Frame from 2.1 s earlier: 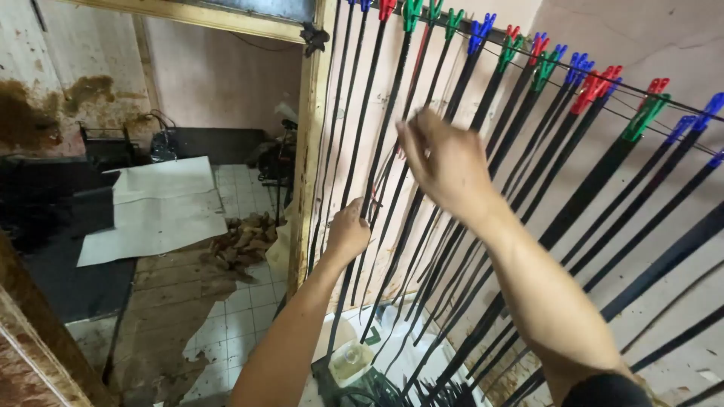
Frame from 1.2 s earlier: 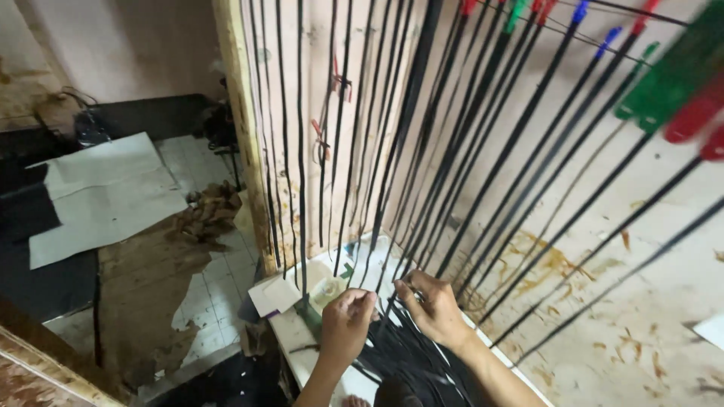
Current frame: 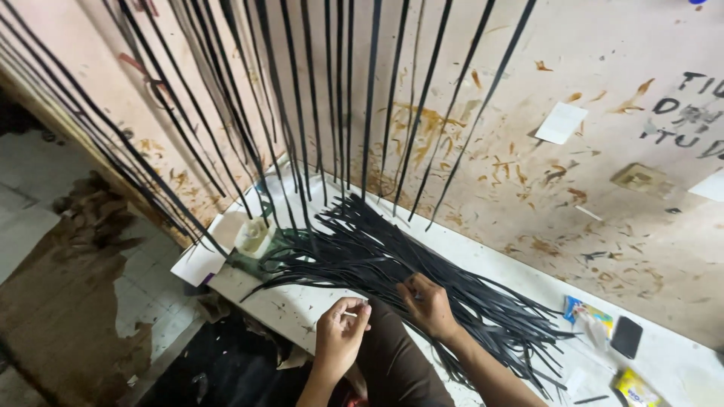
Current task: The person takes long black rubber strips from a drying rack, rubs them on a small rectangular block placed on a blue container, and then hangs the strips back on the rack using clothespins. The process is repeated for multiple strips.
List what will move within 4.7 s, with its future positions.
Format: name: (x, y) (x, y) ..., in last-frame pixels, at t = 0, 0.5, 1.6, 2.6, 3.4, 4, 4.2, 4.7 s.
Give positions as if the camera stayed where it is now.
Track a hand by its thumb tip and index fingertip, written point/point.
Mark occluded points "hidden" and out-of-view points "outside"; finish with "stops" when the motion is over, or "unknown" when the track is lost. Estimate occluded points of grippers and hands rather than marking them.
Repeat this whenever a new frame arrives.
long black rubber strip: hidden hidden hidden hidden hidden hidden (439, 286) (491, 322)
left hand: (368, 306)/(366, 307) (386, 323)/(385, 319) (384, 371)/(387, 365) outside outside (449, 352)/(448, 352) (452, 349)/(451, 351) (477, 350)/(475, 343)
right hand: (399, 287)/(412, 296) (414, 307)/(413, 305) (395, 360)/(394, 352) outside (446, 343)/(448, 336) (437, 290)/(430, 284) (444, 290)/(440, 291) (485, 324)/(490, 323)

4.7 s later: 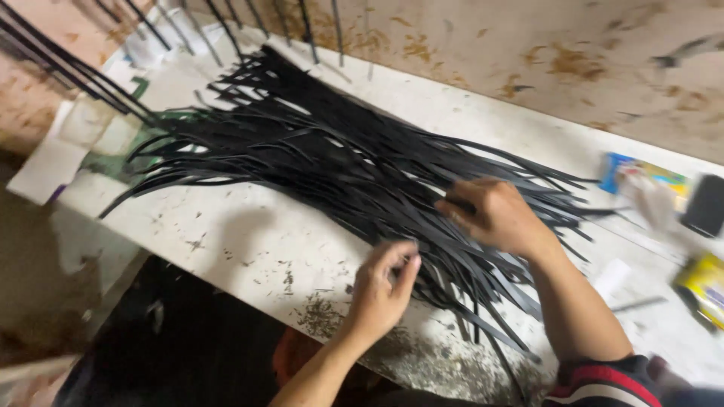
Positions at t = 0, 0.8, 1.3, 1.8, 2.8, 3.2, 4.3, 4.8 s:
long black rubber strip: (455, 203) outside outside outside hidden outside outside outside
left hand: (416, 262)/(418, 249) outside outside outside unknown
right hand: (439, 209)/(453, 206) outside outside outside outside outside outside outside

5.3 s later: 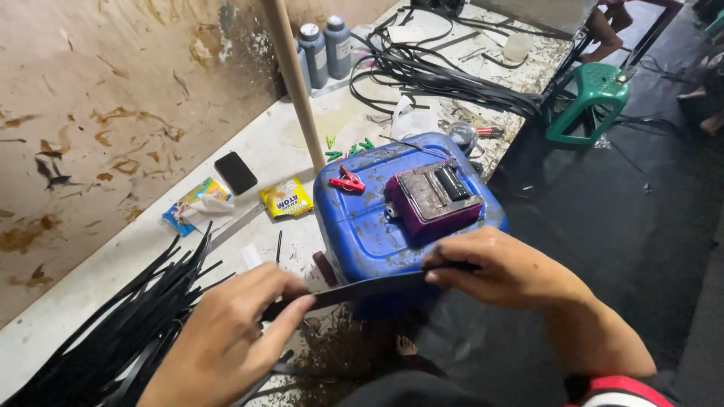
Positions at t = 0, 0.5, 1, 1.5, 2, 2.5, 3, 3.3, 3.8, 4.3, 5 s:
long black rubber strip: (356, 291) (296, 184) (332, 160) (343, 164) (350, 180) (349, 200) (413, 189) (410, 192) (420, 193) (431, 186) (406, 193)
left hand: (310, 306)/(303, 303) (400, 188)/(397, 193) (430, 160)/(436, 163) (443, 172)/(447, 177) (454, 177)/(460, 173) (436, 184)/(447, 173) (405, 195)/(405, 187) (393, 205)/(398, 194) (407, 204)/(404, 197) (414, 196)/(415, 191) (392, 202)/(392, 195)
right hand: (429, 281)/(427, 274) (447, 183)/(452, 186) (445, 172)/(452, 173) (460, 167)/(458, 173) (463, 169)/(477, 174) (458, 173)/(466, 174) (444, 179)/(455, 177) (444, 177)/(462, 177) (457, 176)/(470, 177) (463, 175)/(475, 175) (439, 176)/(449, 182)

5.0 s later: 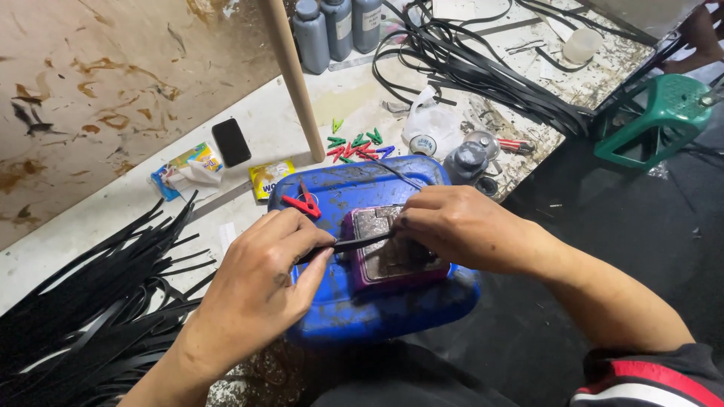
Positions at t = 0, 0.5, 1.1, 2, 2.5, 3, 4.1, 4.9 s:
long black rubber strip: (355, 243) (377, 241) (412, 234) (418, 234) (420, 235) (426, 234) (421, 235) (420, 236)
left hand: (330, 254)/(331, 247) (356, 251)/(355, 244) (389, 240)/(387, 242) (399, 239)/(398, 245) stops
right hand: (404, 226)/(415, 234) (422, 232)/(430, 230) (453, 230)/(457, 229) (429, 231)/(439, 232) (443, 231)/(450, 235) (456, 234)/(461, 235) (433, 235)/(444, 237) (433, 236)/(445, 240)

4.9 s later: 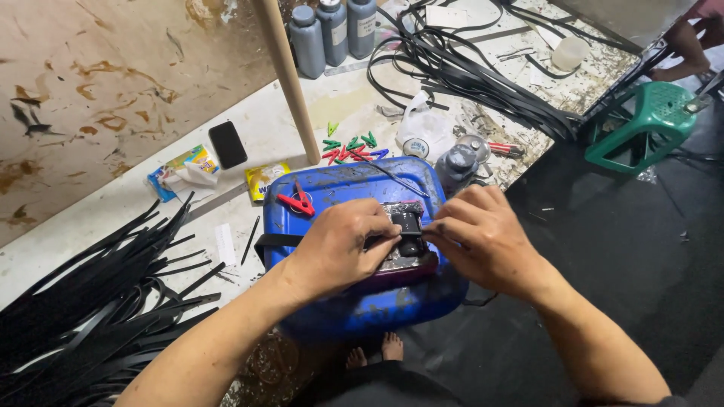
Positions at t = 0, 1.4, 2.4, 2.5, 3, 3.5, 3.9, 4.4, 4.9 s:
long black rubber strip: (412, 233) (415, 233) (414, 233) (427, 235) (424, 233) (411, 230) (410, 230) (420, 234) (431, 233)
right hand: (424, 233)/(435, 237) (433, 235)/(441, 235) (427, 235)/(437, 237) (449, 239)/(459, 242) (433, 238)/(443, 237) (412, 233)/(423, 234) (410, 235)/(421, 235) (433, 236)/(446, 239) (447, 238)/(459, 239)

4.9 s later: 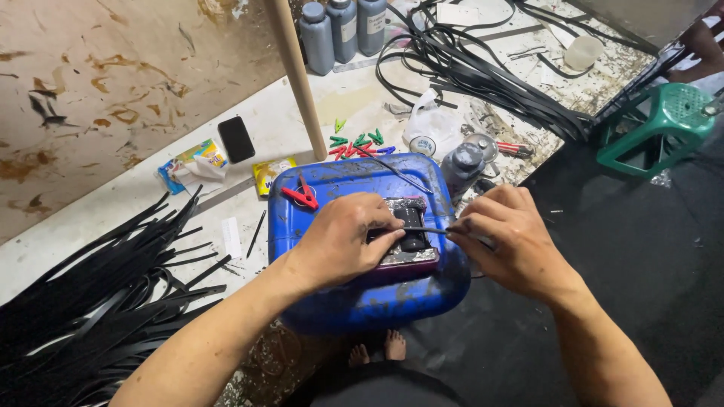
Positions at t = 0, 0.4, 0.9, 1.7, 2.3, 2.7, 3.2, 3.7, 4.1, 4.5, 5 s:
long black rubber strip: (432, 230) (425, 229) (432, 232) (502, 286) (519, 302) (507, 307) (491, 312) (501, 323) (476, 389) outside outside
left hand: (395, 234)/(396, 232) (397, 233)/(398, 232) (398, 234)/(397, 239) (422, 230)/(420, 233) (439, 226)/(425, 232) (434, 228)/(440, 221) (430, 229)/(436, 223) (439, 237)/(451, 227) (493, 404)/(471, 370) outside outside
right hand: (448, 235)/(459, 236) (439, 230)/(445, 230) (447, 233)/(453, 235) (481, 234)/(495, 238) (494, 236)/(516, 245) (484, 229)/(515, 254) (477, 234)/(504, 266) (503, 250)/(531, 276) (477, 333)/(505, 355) outside outside

